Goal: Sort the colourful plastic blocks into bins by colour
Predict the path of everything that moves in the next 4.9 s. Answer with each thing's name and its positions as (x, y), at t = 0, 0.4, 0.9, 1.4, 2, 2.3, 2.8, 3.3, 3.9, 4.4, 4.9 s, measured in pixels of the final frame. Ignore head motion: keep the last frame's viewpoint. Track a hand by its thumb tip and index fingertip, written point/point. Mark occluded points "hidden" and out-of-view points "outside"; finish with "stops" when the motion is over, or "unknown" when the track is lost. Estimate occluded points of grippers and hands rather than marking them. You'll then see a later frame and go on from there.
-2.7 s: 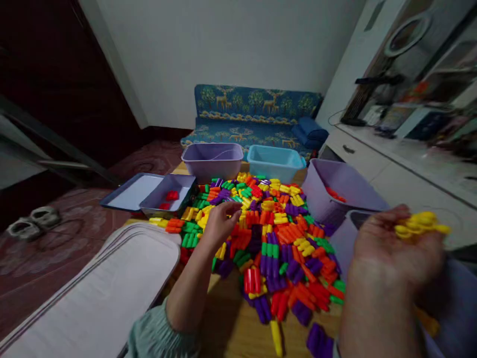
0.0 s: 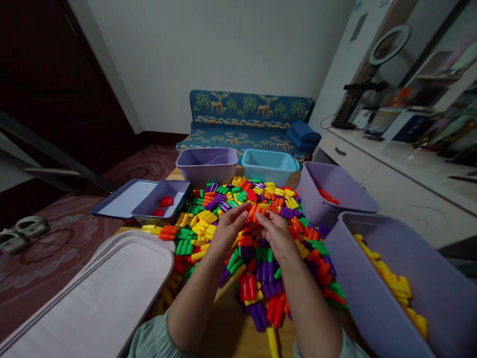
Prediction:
handful of orange blocks: (254, 214) (312, 188) hidden hidden hidden hidden hidden hidden hidden hidden hidden
handful of orange blocks: hidden hidden hidden (254, 223) (252, 216) (250, 217) (251, 217) (254, 217) (260, 215) (260, 215) (250, 217)
left hand: (252, 212)/(253, 205) (291, 168)/(302, 169) (250, 213)/(253, 206) (247, 226)/(251, 216) (251, 223)/(252, 208) (251, 220)/(246, 204) (250, 219)/(247, 210) (253, 220)/(251, 210) (246, 253)/(256, 238) (243, 221)/(241, 218) (249, 214)/(247, 211)
right hand: (256, 213)/(255, 212) (318, 180)/(312, 185) (291, 198)/(287, 198) (256, 230)/(255, 216) (254, 215)/(260, 210) (250, 217)/(253, 214) (247, 219)/(251, 215) (249, 221)/(252, 214) (260, 217)/(263, 210) (255, 219)/(259, 214) (254, 214)/(257, 217)

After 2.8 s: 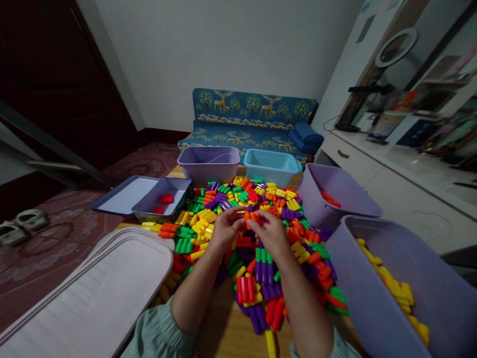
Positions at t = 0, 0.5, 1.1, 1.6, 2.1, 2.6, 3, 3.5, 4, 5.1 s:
handful of orange blocks: (252, 218) (255, 218) (261, 216) (261, 216) (252, 217) (251, 221) (250, 217) (276, 207) (322, 184) hidden
left hand: (252, 220)/(248, 210) (254, 221)/(252, 211) (246, 254)/(257, 239) (244, 221)/(242, 219) (250, 215)/(248, 211) (251, 210)/(252, 203) (255, 213)/(253, 203) (273, 187)/(275, 187) (306, 152)/(307, 161) (243, 233)/(246, 218)
right hand: (248, 220)/(252, 215) (250, 222)/(253, 215) (261, 218)/(264, 211) (256, 220)/(261, 214) (255, 215)/(258, 218) (246, 220)/(253, 210) (242, 224)/(250, 206) (279, 203)/(279, 198) (346, 175)/(331, 169) (269, 223)/(269, 211)

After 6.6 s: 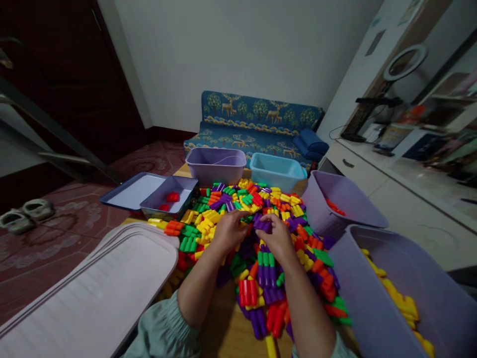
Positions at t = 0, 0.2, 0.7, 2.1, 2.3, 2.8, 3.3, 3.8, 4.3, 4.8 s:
handful of purple blocks: (262, 225) (254, 221) (233, 211) (234, 210) (235, 209) (245, 218) (251, 216) (244, 216) (248, 230) (246, 223)
left hand: (247, 226)/(252, 214) (255, 230)/(263, 212) (242, 207)/(242, 209) (244, 208)/(244, 209) (246, 207)/(243, 204) (258, 215)/(255, 214) (247, 213)/(247, 208) (251, 210)/(249, 211) (240, 233)/(248, 223) (245, 222)/(248, 216)
right hand: (258, 229)/(260, 220) (254, 225)/(255, 213) (258, 229)/(258, 213) (261, 233)/(253, 221) (265, 221)/(261, 213) (251, 229)/(251, 217) (265, 218)/(265, 214) (254, 222)/(251, 214) (253, 238)/(250, 223) (255, 231)/(253, 219)

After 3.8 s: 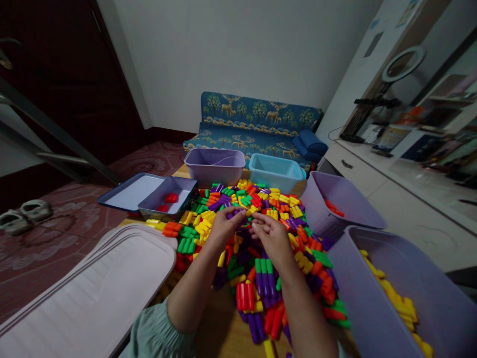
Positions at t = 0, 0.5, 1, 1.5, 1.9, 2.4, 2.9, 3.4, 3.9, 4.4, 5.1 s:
handful of purple blocks: (242, 218) (247, 232) (245, 225) (248, 222) (247, 226) (252, 224) (251, 215) (227, 159) hidden hidden hidden
left hand: (249, 211)/(248, 213) (239, 235)/(247, 224) (244, 224)/(246, 217) (255, 217)/(252, 217) (246, 205)/(253, 211) (254, 235)/(257, 212) (254, 217)/(253, 211) (223, 150)/(225, 151) (227, 152)/(228, 153) (243, 215)/(244, 201) (246, 224)/(251, 213)
right hand: (253, 224)/(250, 215) (252, 240)/(249, 224) (254, 233)/(252, 220) (253, 221)/(254, 220) (255, 220)/(252, 218) (253, 224)/(256, 217) (252, 215)/(251, 213) (232, 148)/(231, 151) (250, 147)/(239, 155) (265, 215)/(264, 211) (260, 223)/(258, 217)

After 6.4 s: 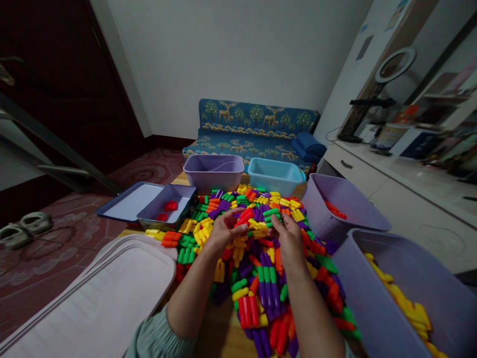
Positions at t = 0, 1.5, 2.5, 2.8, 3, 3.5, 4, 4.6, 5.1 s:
yellow plastic block: hidden hidden (236, 215) (238, 215) (250, 220) (283, 217) hidden hidden hidden
handful of green blocks: hidden hidden hidden hidden hidden (258, 244) (256, 242) (256, 225) (258, 228)
left hand: (252, 225)/(246, 211) (227, 237)/(244, 226) (239, 224)/(235, 210) (240, 220)/(241, 210) (249, 223)/(253, 221) (244, 223)/(245, 227) (247, 247)/(246, 232) (238, 230)/(242, 224) (240, 241)/(246, 233)
right hand: (270, 215)/(270, 216) (255, 240)/(246, 226) (251, 246)/(243, 234) (252, 238)/(246, 229) (253, 222)/(255, 212) (277, 216)/(280, 212) (264, 254)/(254, 238) (256, 228)/(256, 225) (255, 230)/(256, 227)

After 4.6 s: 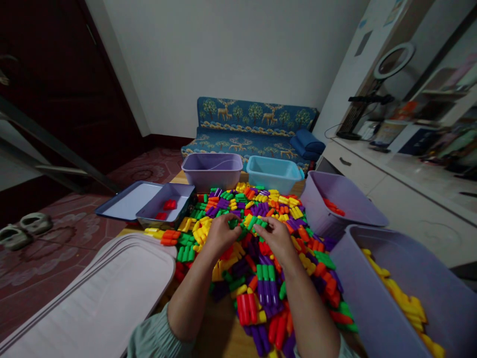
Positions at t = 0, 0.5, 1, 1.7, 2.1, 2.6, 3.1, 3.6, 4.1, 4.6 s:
handful of green blocks: (255, 223) (257, 226) (256, 222) (254, 224) (250, 224) (248, 226) (251, 222) (265, 188) (265, 170) hidden
left hand: (238, 228)/(241, 222) (240, 238)/(245, 230) (240, 224)/(241, 228) (241, 242)/(246, 232) (245, 224)/(245, 219) (245, 213)/(248, 224) (252, 219)/(251, 216) (262, 181)/(267, 184) (262, 148)/(265, 156) (260, 219)/(260, 210)
right hand: (255, 225)/(256, 222) (254, 227)/(255, 224) (256, 223)/(257, 226) (255, 223)/(257, 226) (254, 223)/(255, 223) (244, 232)/(246, 221) (249, 228)/(252, 222) (266, 185)/(267, 187) (277, 166)/(276, 166) (268, 213)/(267, 208)

